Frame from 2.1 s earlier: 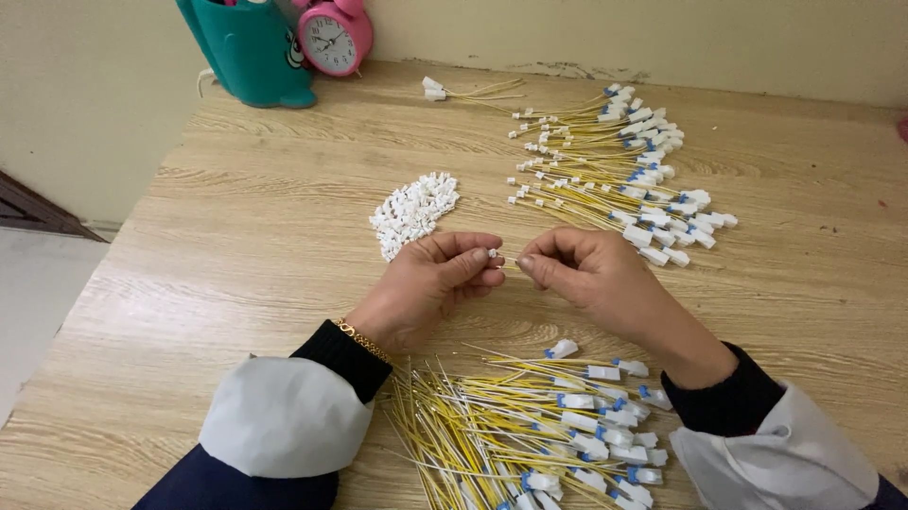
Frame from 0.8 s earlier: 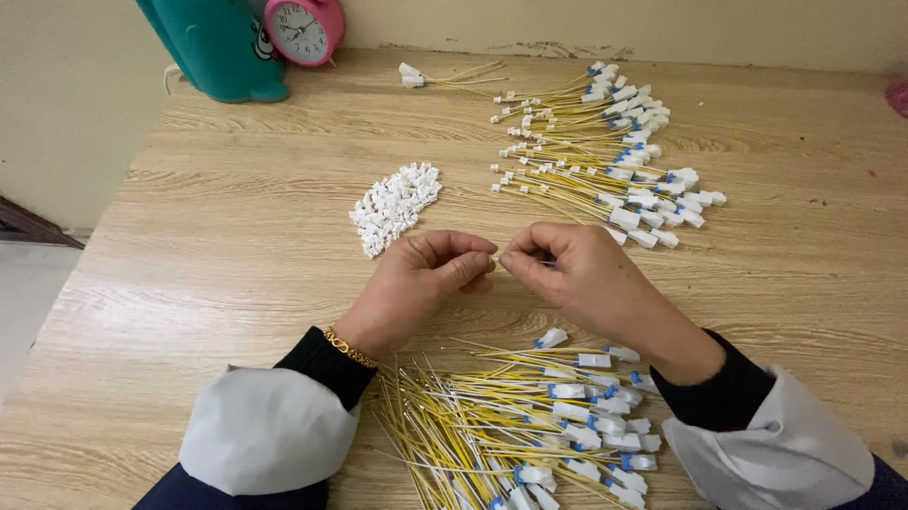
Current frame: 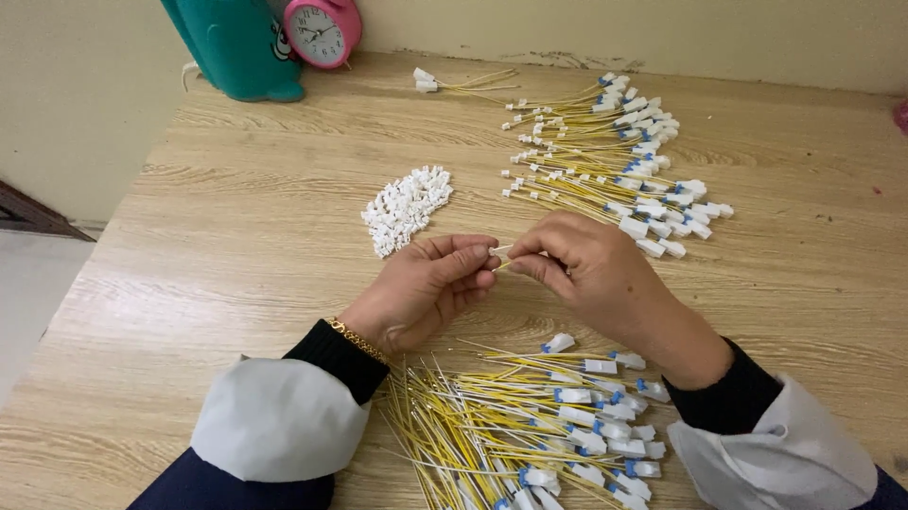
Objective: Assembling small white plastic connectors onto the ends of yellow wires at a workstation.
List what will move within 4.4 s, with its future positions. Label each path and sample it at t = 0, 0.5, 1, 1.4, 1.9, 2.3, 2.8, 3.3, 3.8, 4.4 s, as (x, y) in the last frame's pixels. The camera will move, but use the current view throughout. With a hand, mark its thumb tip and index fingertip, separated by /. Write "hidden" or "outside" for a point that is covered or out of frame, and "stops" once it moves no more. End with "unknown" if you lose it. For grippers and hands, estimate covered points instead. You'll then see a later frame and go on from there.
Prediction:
small white connector: (492, 251) (494, 255) (496, 258) (498, 259) (496, 260) (495, 255) (526, 213) stops
yellow and white wire pair with plug: (506, 256) (511, 253) (514, 253) (515, 253) (510, 257) (511, 254) (578, 229) stops
yellow and white wire pair with plug: (572, 356) (572, 356) (572, 356) (572, 356) (572, 356) (572, 356) (572, 356) (570, 355) (568, 355) (536, 280)
left hand: (483, 250)/(495, 248) (485, 255)/(496, 249) (487, 258)/(496, 250) (492, 258)/(497, 252) (491, 255)/(498, 252) (488, 252)/(497, 247) (483, 257)/(489, 234) (501, 286)/(514, 270) (503, 293)/(516, 277) (517, 259)/(525, 255)
right hand: (515, 256)/(510, 257) (522, 252)/(525, 257) (523, 254)/(528, 261) (520, 253)/(532, 260) (513, 255)/(526, 263) (511, 256)/(519, 259) (587, 238)/(590, 226) (562, 343)/(550, 327) (629, 367)/(620, 349) (592, 273)/(589, 271)

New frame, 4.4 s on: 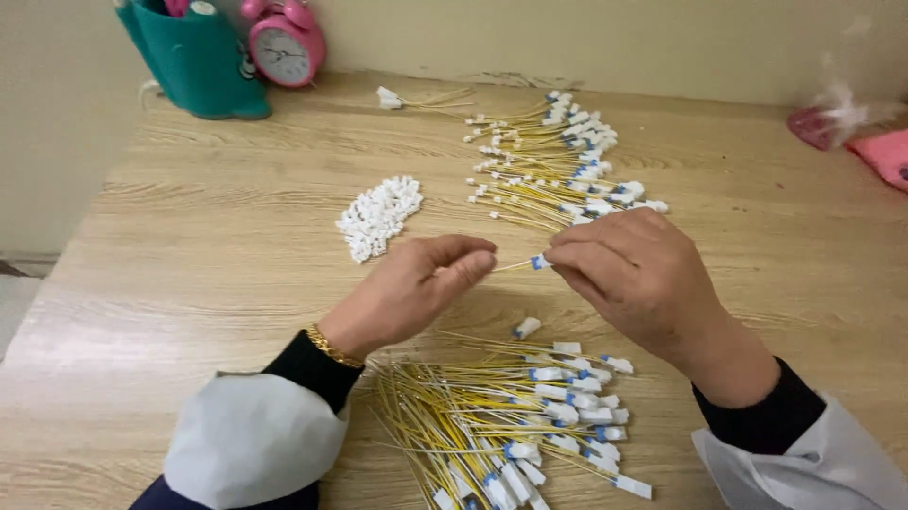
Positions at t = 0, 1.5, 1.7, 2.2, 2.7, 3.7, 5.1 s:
yellow and white wire pair with plug: (508, 266) (506, 268) (524, 261) (475, 268) (469, 255) stops
left hand: (490, 249)/(495, 249) (471, 271)/(470, 286) (459, 262)/(455, 275) (461, 267)/(460, 279) (462, 258)/(458, 259) (461, 253)/(461, 259) (390, 253)/(391, 244)
right hand: (555, 258)/(553, 256) (568, 267)/(568, 261) (603, 265)/(604, 260) (491, 263)/(484, 252) (480, 258)/(478, 266) (481, 261)/(478, 257) (476, 263)/(476, 268)

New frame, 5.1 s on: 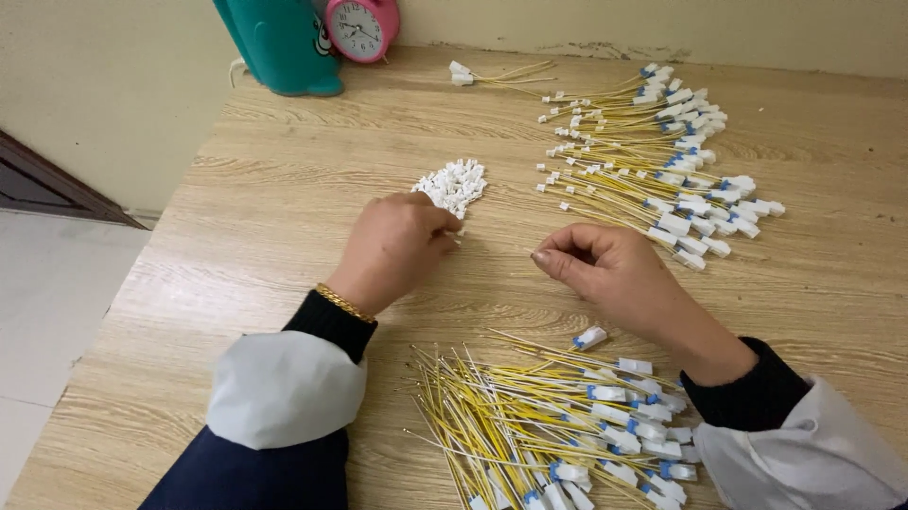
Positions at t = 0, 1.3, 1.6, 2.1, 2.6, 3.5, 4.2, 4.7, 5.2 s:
yellow and white wire pair with plug: (533, 254) (543, 260) (545, 260) (547, 259) (584, 255) (587, 255) (541, 246) (577, 244) (577, 245)
small white connector: hidden (516, 232) (519, 234) (521, 240) (526, 244) (530, 245) (516, 233) (523, 238) (526, 240)
left hand: (450, 239)/(453, 230) (508, 225)/(518, 226) (509, 227)/(519, 227) (515, 237)/(520, 225) (522, 242)/(520, 223) (527, 242)/(526, 225) (510, 229)/(510, 214) (516, 237)/(518, 220) (516, 238)/(521, 220)
right hand: (541, 259)/(540, 265) (552, 251)/(544, 251) (555, 250)/(546, 252) (555, 252)/(550, 257) (554, 251)/(555, 259) (551, 249)/(551, 256) (549, 248)/(545, 255) (555, 240)/(565, 253) (559, 234)/(567, 250)

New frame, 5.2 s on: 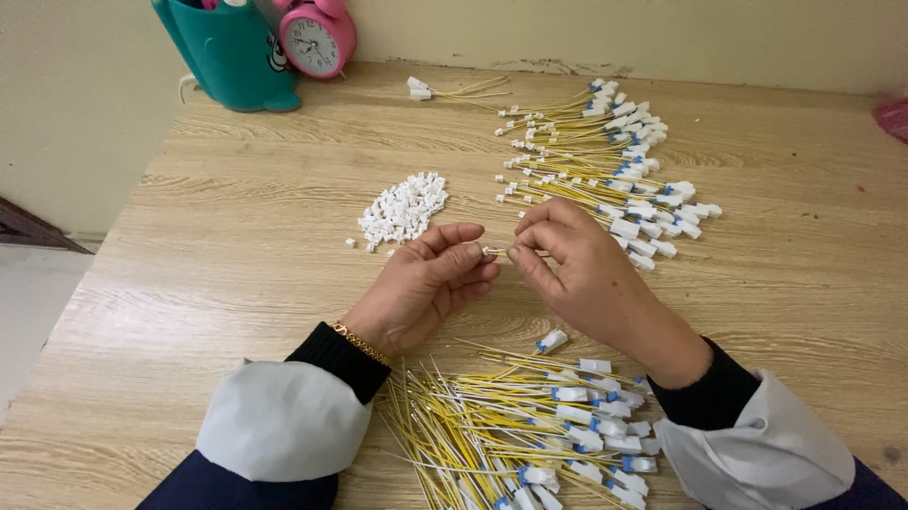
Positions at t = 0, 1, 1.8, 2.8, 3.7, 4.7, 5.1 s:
yellow and white wire pair with plug: (533, 254) (506, 254) (544, 251) (517, 240) stops
small white connector: (487, 251) (492, 256) (495, 232) hidden (493, 231) stops
yellow and white wire pair with plug: (512, 353) (512, 353) (512, 353) (576, 287) (552, 287) (500, 268) (502, 266)
left hand: (475, 249)/(479, 231) (484, 251)/(483, 237) (481, 256)/(478, 232) (532, 303)/(513, 265) (478, 281)/(475, 301) (490, 272)/(486, 273) (497, 267)/(491, 262)
right hand: (515, 245)/(523, 259) (508, 251)/(518, 266) (564, 285)/(555, 272) (630, 272)/(629, 259) (631, 293)/(632, 281) (515, 265)/(510, 275) (517, 267)/(512, 278)

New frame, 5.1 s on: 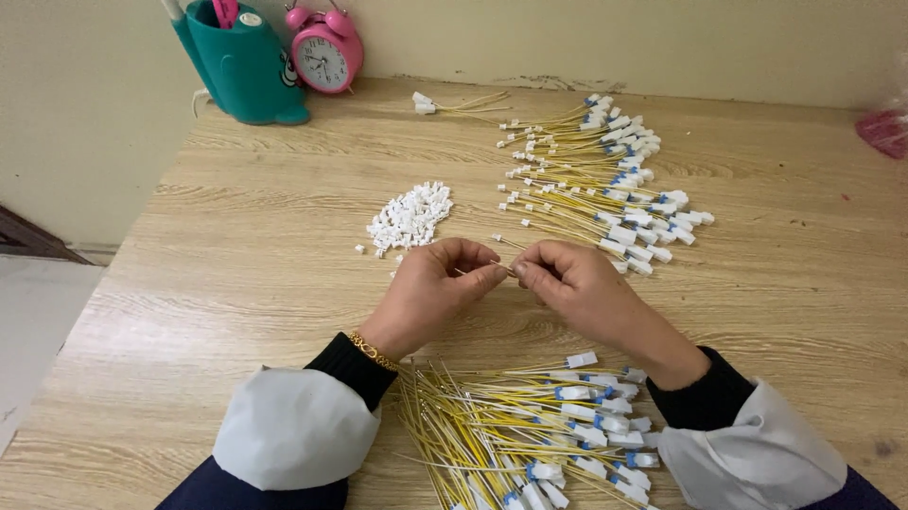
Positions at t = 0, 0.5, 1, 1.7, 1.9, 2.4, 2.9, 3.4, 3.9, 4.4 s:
yellow and white wire pair with plug: (508, 269) (512, 269) (513, 265) (509, 270) (514, 273) (515, 278) (518, 280) (520, 279) (557, 277) (553, 277)
small white connector: hidden hidden hidden hidden hidden (487, 256) (495, 265) (496, 261) (499, 266) (503, 269)
left hand: (502, 271)/(496, 266) (502, 267)/(502, 269) (408, 237)/(413, 224) (420, 261)/(413, 259) (446, 254)/(443, 245) (491, 263)/(492, 246) (503, 273)/(505, 253) (491, 263)/(498, 248) (494, 266)/(497, 249) (497, 268)/(497, 250)

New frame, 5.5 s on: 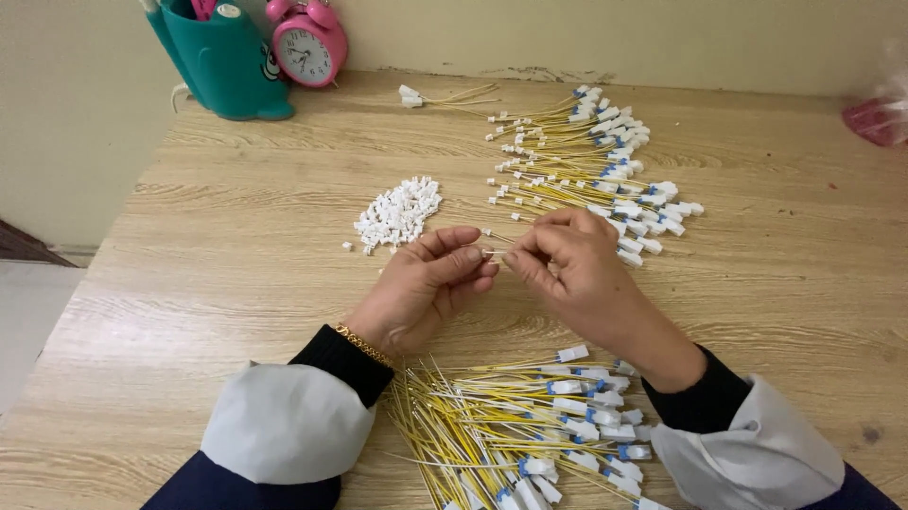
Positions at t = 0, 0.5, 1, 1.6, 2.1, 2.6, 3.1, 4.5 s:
yellow and white wire pair with plug: (501, 255) (503, 253) (503, 254) (502, 256) (508, 252) (528, 256) (531, 261) (546, 268)
small white connector: (487, 254) (490, 256) (491, 255) (493, 257) (474, 250) (464, 252) (464, 259) (486, 247)
left hand: (476, 252)/(476, 236) (481, 254)/(482, 240) (481, 255)/(481, 240) (485, 258)/(485, 243) (468, 250)/(463, 235) (459, 256)/(466, 234) (461, 261)/(466, 240) (516, 309)/(525, 293)
right hand: (512, 255)/(518, 267) (513, 251)/(520, 258) (510, 253)/(517, 260) (505, 254)/(511, 266) (536, 259)/(515, 237) (573, 267)/(558, 241) (583, 275)/(573, 251) (635, 363)/(627, 348)

